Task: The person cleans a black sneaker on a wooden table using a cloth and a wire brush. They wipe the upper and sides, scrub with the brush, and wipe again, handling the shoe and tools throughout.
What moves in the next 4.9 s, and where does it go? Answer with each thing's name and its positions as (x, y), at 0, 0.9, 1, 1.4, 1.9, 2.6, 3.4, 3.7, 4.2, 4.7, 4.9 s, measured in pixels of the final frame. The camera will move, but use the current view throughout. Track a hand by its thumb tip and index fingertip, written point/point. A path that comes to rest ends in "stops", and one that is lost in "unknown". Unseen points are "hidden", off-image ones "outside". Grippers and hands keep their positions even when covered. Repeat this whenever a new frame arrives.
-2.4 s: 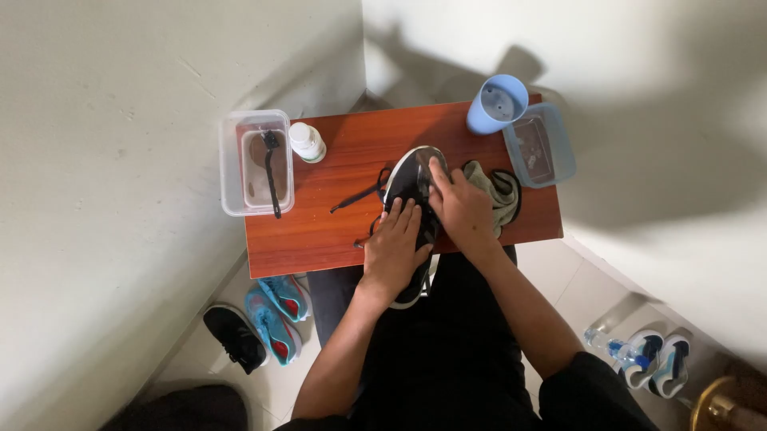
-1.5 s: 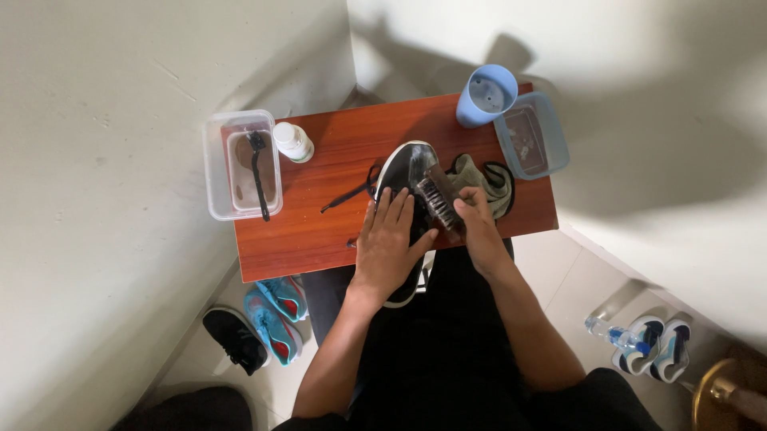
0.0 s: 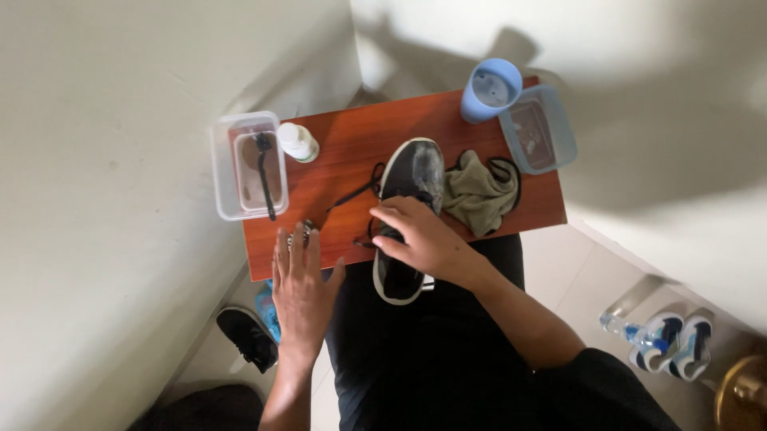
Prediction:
olive cloth with black trim: (481, 192) (485, 191) (489, 191) (482, 182) (451, 181) (439, 191) (445, 178) stops
left hand: (341, 260)/(314, 234) (486, 247)/(481, 216) (478, 241)/(474, 211) (438, 253)/(422, 217) (418, 220)/(420, 179) (389, 198)/(406, 201) (415, 193)/(413, 178) (415, 198)/(413, 184) (425, 199)/(427, 180) stops
right hand: (377, 240)/(366, 208) (506, 203)/(509, 189) (511, 199)/(511, 195) (491, 185)/(498, 185) (425, 218)/(424, 208) (446, 159)/(444, 144) (415, 196)/(417, 169) (424, 223)/(425, 196) (416, 203)/(427, 174) (420, 223)/(434, 192) (414, 212)/(428, 178)

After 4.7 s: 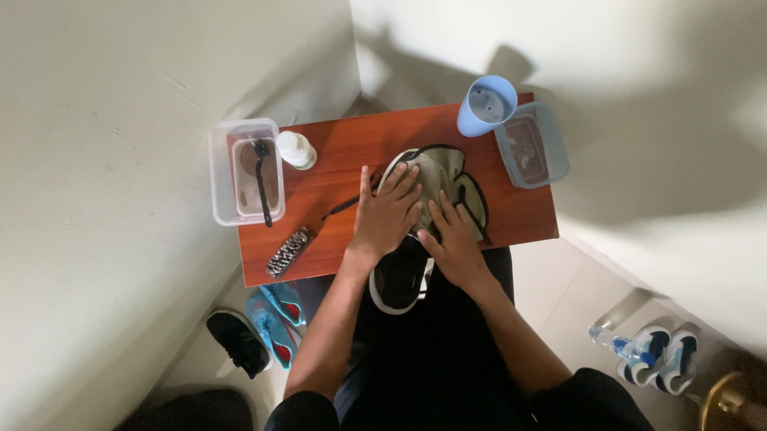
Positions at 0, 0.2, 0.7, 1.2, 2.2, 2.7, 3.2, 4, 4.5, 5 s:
olive cloth with black trim: (437, 190) (437, 189) (439, 190) (438, 189) (440, 184) (472, 186) (475, 208) (471, 204) stops
left hand: (422, 205)/(421, 187) (422, 207)/(422, 188) (421, 213)/(422, 192) (427, 208)/(420, 178) (427, 202)/(421, 182) (426, 231)/(402, 190) (431, 245)/(401, 194) (427, 243)/(408, 207) stops
right hand: (416, 232)/(430, 202) (410, 221)/(425, 188) (407, 192)/(431, 163) (418, 240)/(435, 205) (437, 223)/(443, 228) (522, 176)/(526, 186) (430, 193)/(432, 192) (421, 195)/(426, 190) (416, 162)/(423, 159) (418, 196)/(421, 190)

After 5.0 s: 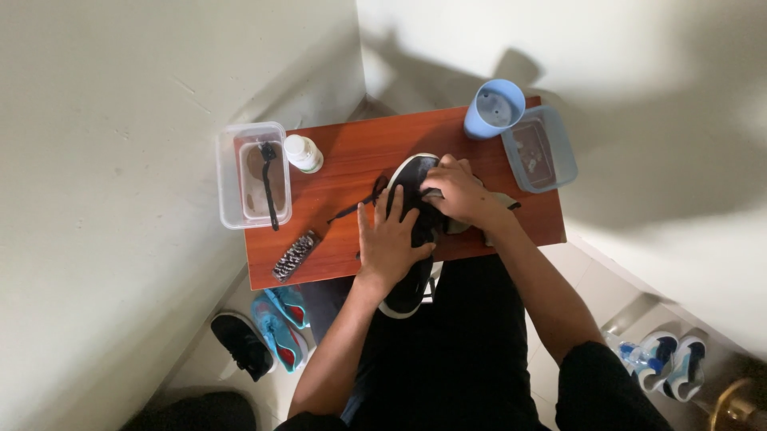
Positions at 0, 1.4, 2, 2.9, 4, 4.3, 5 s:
olive cloth with black trim: (477, 207) (490, 217) (485, 215) (484, 219) (466, 195) (460, 191) (485, 218)
left hand: (434, 247)/(417, 214) (437, 243)/(415, 208) (474, 212)/(475, 194) (434, 224)/(419, 192) (431, 238)/(411, 195) (430, 237)/(410, 200) (435, 232)/(415, 202)
right hand: (424, 200)/(428, 195) (490, 174)/(493, 181) (486, 202)/(488, 201) (487, 187)/(484, 179) (424, 168)/(438, 169) (435, 156)/(444, 161) (485, 240)/(479, 226)

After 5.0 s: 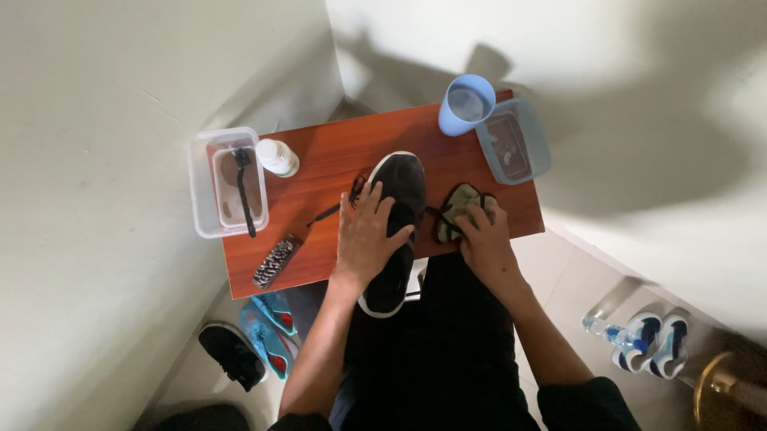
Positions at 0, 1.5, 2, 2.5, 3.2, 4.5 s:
wooden scrub brush: (277, 261) (280, 260) (345, 223) (483, 167) (505, 132) (437, 182)
olive cloth with black trim: (463, 212) (500, 211) stops
left hand: (413, 229)/(391, 201) (295, 268)/(272, 241) (357, 230)/(323, 199) (480, 185)/(467, 140) (492, 189)/(493, 173) (394, 239)/(382, 214)
right hand: (465, 233)/(458, 221) (322, 266)/(307, 239) (358, 244)/(345, 210) (467, 193)/(488, 150) (502, 148)/(513, 133) (451, 187)/(446, 172)

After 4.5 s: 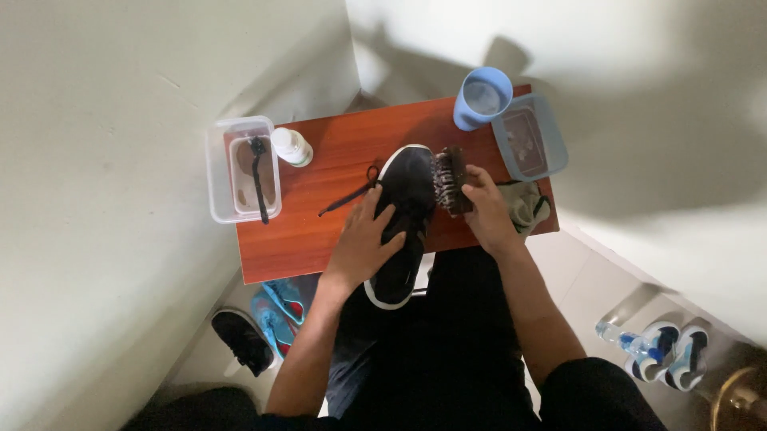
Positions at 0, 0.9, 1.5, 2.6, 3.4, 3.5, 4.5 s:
black sneaker with white sole: (401, 224) (403, 227) (402, 227) (410, 208) (399, 199) (399, 199) (392, 197)
wooden scrub brush: (452, 181) (404, 175) (422, 160) (471, 217) (441, 235) (445, 245) (438, 217)
left hand: (406, 235)/(395, 210) (407, 234)/(397, 207) (412, 237)/(399, 216) (397, 202)/(406, 197) (422, 248)/(416, 222) (423, 247)/(414, 220) (413, 235)/(419, 220)
right hand: (467, 186)/(462, 171) (412, 191)/(389, 161) (421, 173)/(413, 141) (465, 228)/(474, 198) (445, 252)/(435, 225) (451, 264)/(439, 236) (441, 232)/(435, 206)

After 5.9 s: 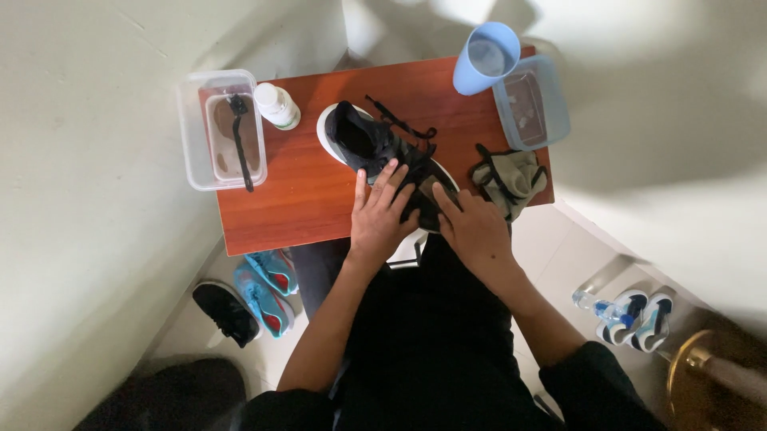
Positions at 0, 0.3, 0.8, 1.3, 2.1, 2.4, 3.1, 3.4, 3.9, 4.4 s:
wooden scrub brush: (439, 198) (448, 216) (454, 221) (452, 203) (457, 225) (434, 200) (434, 193) (454, 205) (467, 187) (453, 202)
right hand: (442, 214)/(433, 186) (448, 231)/(436, 203) (454, 235)/(445, 208) (451, 219)/(447, 189) (456, 241)/(449, 212) (437, 217)/(424, 189) (436, 209)/(429, 181) (453, 223)/(449, 192) (460, 196)/(470, 165) (454, 221)/(448, 188)

